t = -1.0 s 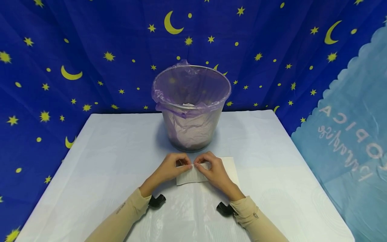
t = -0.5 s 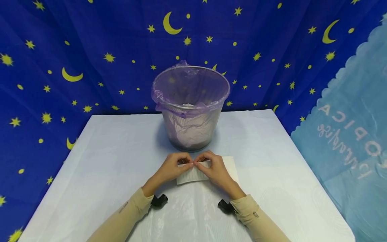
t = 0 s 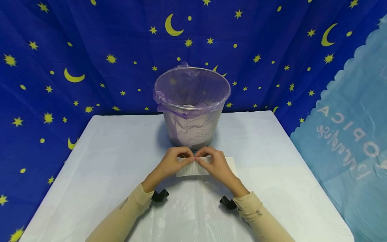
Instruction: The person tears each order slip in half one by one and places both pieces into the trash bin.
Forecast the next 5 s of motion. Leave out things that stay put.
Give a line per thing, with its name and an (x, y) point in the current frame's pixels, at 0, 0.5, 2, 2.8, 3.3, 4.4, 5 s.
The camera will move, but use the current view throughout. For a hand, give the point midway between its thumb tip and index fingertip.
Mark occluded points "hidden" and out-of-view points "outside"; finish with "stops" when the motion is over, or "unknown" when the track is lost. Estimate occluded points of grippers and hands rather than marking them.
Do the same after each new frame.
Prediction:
lined white order slip: (195, 167) (196, 162) (199, 137) (199, 123) (200, 114) (200, 90) (200, 89)
left hand: (193, 161) (195, 153) (198, 128) (199, 112) (199, 101) (197, 76) (197, 74)
right hand: (194, 158) (196, 152) (200, 125) (201, 111) (202, 100) (201, 75) (202, 73)

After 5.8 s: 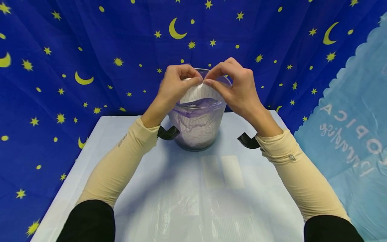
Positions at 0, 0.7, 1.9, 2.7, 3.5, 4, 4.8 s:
lined white order slip: (203, 91) (221, 87) hidden hidden hidden hidden hidden
left hand: (199, 80) (194, 80) (180, 57) (155, 75) (150, 96) (154, 105) (162, 123)
right hand: (205, 79) (219, 66) (217, 49) (237, 69) (242, 92) (240, 108) (231, 129)

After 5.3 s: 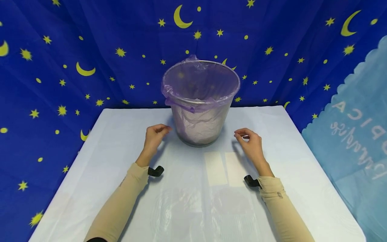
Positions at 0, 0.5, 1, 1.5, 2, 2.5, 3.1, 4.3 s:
plain white order slip: (215, 169) (215, 169) (215, 169) (215, 169) (215, 169) (216, 169) (214, 163) (210, 154)
left hand: (168, 128) (171, 135) (174, 139) (185, 145) (202, 159) (204, 160) (204, 158) (199, 153)
right hand: (234, 133) (233, 137) (226, 144) (215, 153) (210, 158) (209, 160) (211, 155) (212, 152)

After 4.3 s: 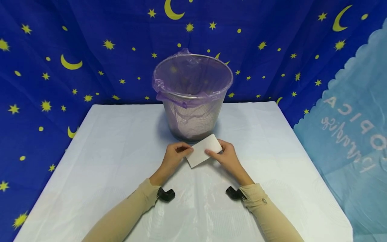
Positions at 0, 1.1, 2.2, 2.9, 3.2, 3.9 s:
plain white order slip: (203, 151) (198, 161) (196, 162) (197, 150) (196, 146) (196, 139)
left hand: (192, 150) (193, 152) (196, 153) (196, 141) (196, 137) (195, 128)
right hand: (205, 149) (198, 162) (198, 154) (198, 142) (198, 138) (197, 130)

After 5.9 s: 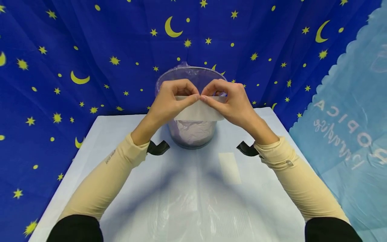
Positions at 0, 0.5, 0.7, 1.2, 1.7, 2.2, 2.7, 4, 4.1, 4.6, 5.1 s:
plain white order slip: (199, 110) (199, 100) (199, 96) (199, 87) (200, 82) (197, 77) (195, 78) (199, 82) (199, 82) (201, 77) (207, 77)
left hand: (198, 96) (197, 85) (197, 81) (197, 72) (198, 67) (195, 63) (192, 63) (194, 71) (194, 71) (193, 74) (192, 76)
right hand: (200, 97) (200, 86) (200, 81) (201, 72) (201, 66) (197, 62) (195, 62) (196, 67) (196, 67) (196, 64) (198, 61)

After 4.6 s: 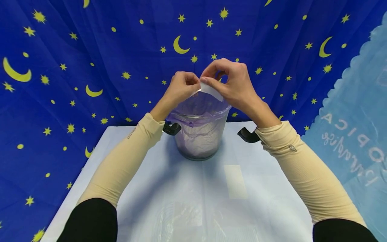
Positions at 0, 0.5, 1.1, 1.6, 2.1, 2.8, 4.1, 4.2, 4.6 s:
plain white order slip: (207, 89) (212, 90) (216, 85) (186, 86) hidden hidden hidden hidden hidden
left hand: (199, 87) (198, 89) (196, 80) (188, 69) (172, 82) (158, 101) (164, 135) (165, 138) (168, 147)
right hand: (202, 78) (204, 75) (211, 68) (214, 59) (225, 72) (248, 96) (242, 137) (241, 140) (240, 146)

